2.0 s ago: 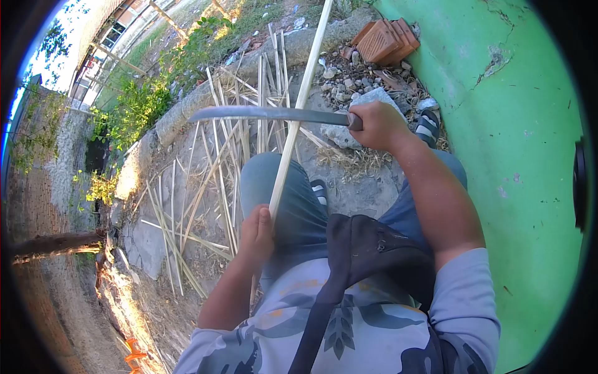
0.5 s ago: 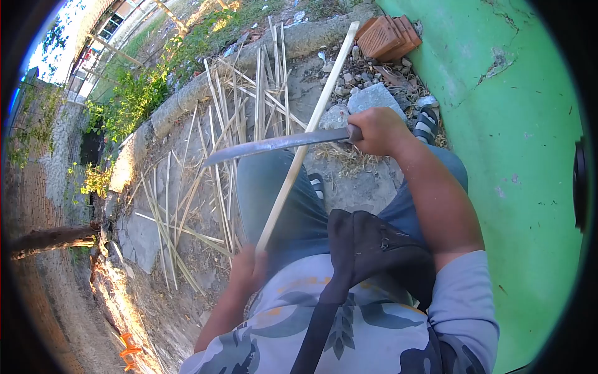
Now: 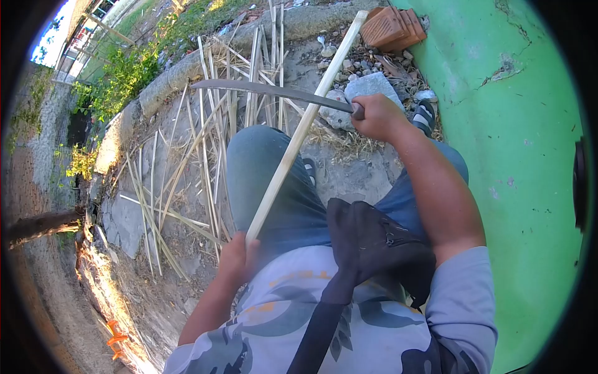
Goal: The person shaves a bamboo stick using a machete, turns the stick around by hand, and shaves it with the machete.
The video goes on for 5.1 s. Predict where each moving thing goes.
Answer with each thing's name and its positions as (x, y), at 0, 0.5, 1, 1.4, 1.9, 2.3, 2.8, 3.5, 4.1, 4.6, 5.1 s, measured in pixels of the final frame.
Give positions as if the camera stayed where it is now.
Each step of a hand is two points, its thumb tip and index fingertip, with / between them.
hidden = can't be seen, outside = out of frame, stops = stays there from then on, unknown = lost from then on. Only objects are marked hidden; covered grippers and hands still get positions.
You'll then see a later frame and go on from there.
machete with a dark handle: (283, 93) (269, 127) (263, 141) (264, 128) (268, 147) (267, 119) (261, 142) (279, 90) (286, 67) (294, 63) (305, 59)
long flat bamboo stick: (305, 126) (306, 124) (308, 121) (307, 122) (309, 121) (300, 117) (304, 121) (301, 118) (302, 114) (303, 114) (306, 119)
right hand: (354, 114)/(356, 115) (346, 127)/(348, 127) (346, 130)/(349, 126) (345, 126)/(347, 124) (346, 129)/(350, 126) (348, 126)/(350, 122) (343, 126)/(347, 123) (355, 110)/(358, 108) (359, 103)/(362, 99) (364, 101)/(367, 98) (368, 99)/(372, 96)

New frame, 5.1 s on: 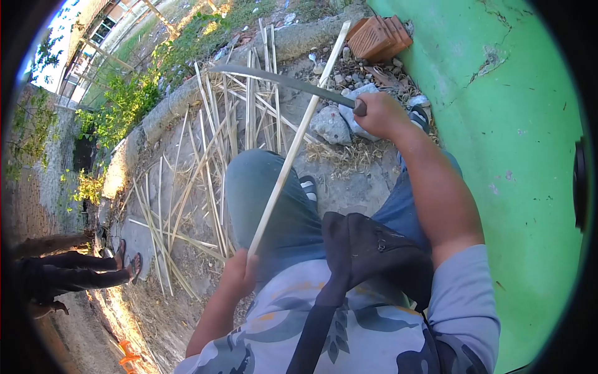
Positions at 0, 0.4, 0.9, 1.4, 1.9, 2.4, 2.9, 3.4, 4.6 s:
machete with a dark handle: (292, 82) (309, 71) (319, 79) (320, 83) (315, 76) (325, 67) (323, 60) (316, 99) (367, 39)
long flat bamboo stick: (298, 139) (308, 140) (315, 143) (316, 143) (308, 140) (310, 140) (310, 137) (315, 138) (319, 138)
left hand: (255, 256)/(249, 260) (260, 252)/(253, 256) (255, 252)/(252, 253) (254, 251)/(246, 255) (246, 252)/(249, 260) (245, 250)/(247, 259) (244, 249)/(246, 259) stops
right hand: (354, 114)/(359, 111) (368, 110)/(368, 108) (381, 115)/(380, 114) (383, 113)/(383, 111) (379, 108)/(381, 107) (382, 104)/(384, 102) (382, 96)/(383, 96) (387, 103)/(389, 101) (404, 92)/(405, 89)

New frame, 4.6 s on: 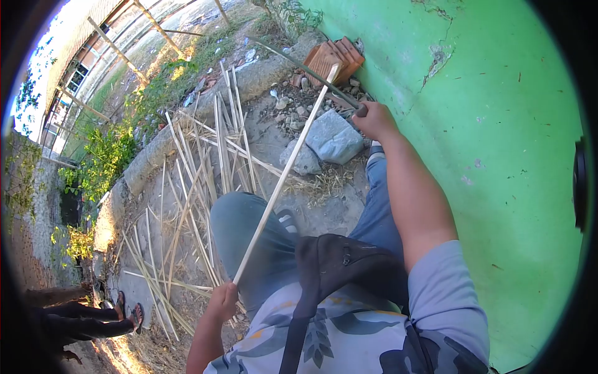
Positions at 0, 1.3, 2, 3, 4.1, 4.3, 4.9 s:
machete with a dark handle: (313, 73) (321, 70) (326, 64) (291, 65) (308, 93) (310, 83) (303, 90)
left hand: (231, 283)/(235, 295) (232, 283)/(235, 295) (243, 288)/(237, 291) (233, 290)/(234, 291) stops
right hand: (355, 115)/(356, 112) (358, 115)/(360, 112) (359, 111)/(367, 110) (347, 116)/(360, 111) (362, 121)/(368, 117) (364, 117)/(369, 115) (356, 123)/(359, 122)

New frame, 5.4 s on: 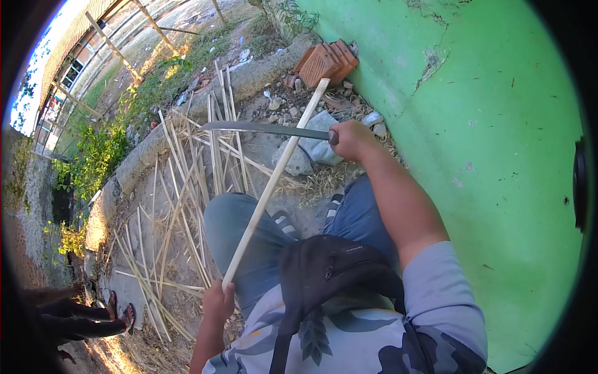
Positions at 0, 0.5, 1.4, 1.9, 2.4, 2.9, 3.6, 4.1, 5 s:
machete with a dark handle: (273, 129) (274, 118) (267, 125) (259, 157) (257, 159) (268, 145) (287, 105) (290, 97) (327, 70)
right hand: (333, 142)/(334, 141) (331, 134)/(334, 135) (328, 142)/(330, 139) (326, 153)/(325, 150) (324, 148)/(325, 145) (328, 145)/(332, 143) (341, 132)/(342, 131) (341, 130)/(343, 128) (358, 120)/(358, 118)

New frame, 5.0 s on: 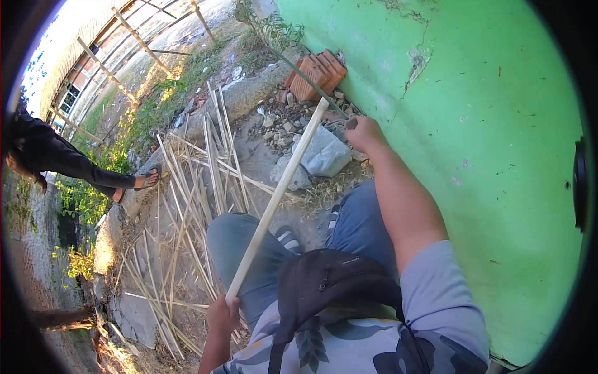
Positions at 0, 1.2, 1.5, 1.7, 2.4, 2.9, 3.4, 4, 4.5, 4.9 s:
machete with a dark handle: (312, 84) (258, 171) (274, 123) (253, 190) (287, 111) (260, 136) (268, 127) (255, 161) (251, 159) (267, 131)
long flat bamboo stick: (276, 200) (273, 197) (267, 196) (269, 198) (271, 201) (262, 196) (266, 199) stops
right hand: (347, 131)/(347, 129) (323, 165)/(325, 162) (329, 149)/(329, 147) (318, 169)/(318, 166) (332, 143)/(333, 141) (321, 157)/(321, 154) (324, 154)/(324, 151) (320, 170)/(318, 167) (315, 166)/(315, 164) (322, 154)/(322, 151)

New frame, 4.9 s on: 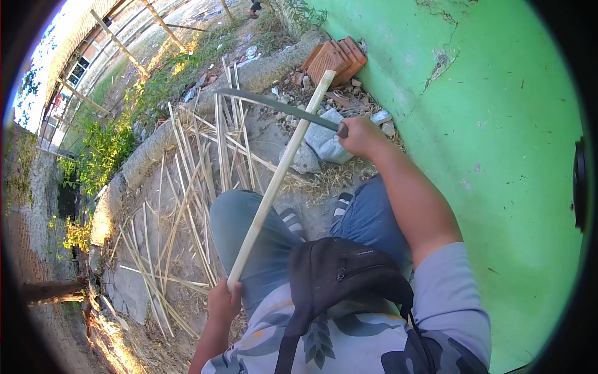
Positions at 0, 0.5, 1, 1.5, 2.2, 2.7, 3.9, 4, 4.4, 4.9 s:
machete with a dark handle: (285, 108) (270, 130) (271, 120) (278, 109) (265, 159) (278, 105) (264, 153) (263, 155) (259, 159) (263, 143)
right hand: (340, 138)/(340, 135) (334, 150)/(331, 147) (333, 147)/(331, 144) (336, 139)/(336, 136) (335, 150)/(335, 145) (339, 134)/(343, 130) (328, 157)/(328, 150) (328, 155)/(327, 150) (328, 157)/(324, 154) (326, 167)/(325, 141)

